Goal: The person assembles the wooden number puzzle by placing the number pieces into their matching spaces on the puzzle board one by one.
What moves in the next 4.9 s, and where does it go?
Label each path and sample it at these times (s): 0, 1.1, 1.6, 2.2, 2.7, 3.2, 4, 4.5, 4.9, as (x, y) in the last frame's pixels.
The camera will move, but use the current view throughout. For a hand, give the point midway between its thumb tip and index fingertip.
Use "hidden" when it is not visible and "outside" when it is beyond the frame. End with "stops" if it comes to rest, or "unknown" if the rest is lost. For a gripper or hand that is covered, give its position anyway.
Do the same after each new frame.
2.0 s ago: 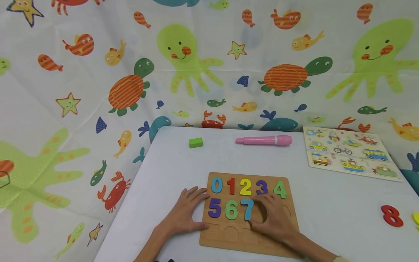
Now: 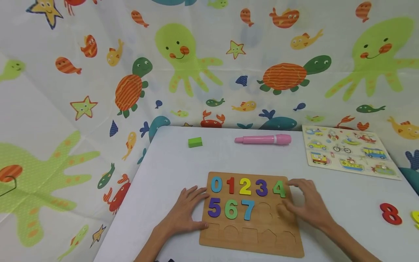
red number 8 piece: (391, 213) (391, 213) (383, 208) (377, 204) (377, 204) (364, 192) (291, 192) (271, 205) (267, 209)

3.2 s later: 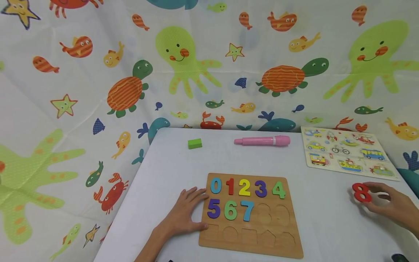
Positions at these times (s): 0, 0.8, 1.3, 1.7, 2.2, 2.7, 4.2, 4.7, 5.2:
red number 8 piece: (362, 193) (290, 193) (270, 206) (266, 210) (265, 212) stops
yellow number 9 piece: (413, 218) (413, 218) (413, 218) (413, 218) (413, 218) (413, 218) (413, 218) (406, 210) (401, 205)
right hand: (362, 195) (290, 196) (268, 208) (264, 213) (263, 215) (263, 217) unknown

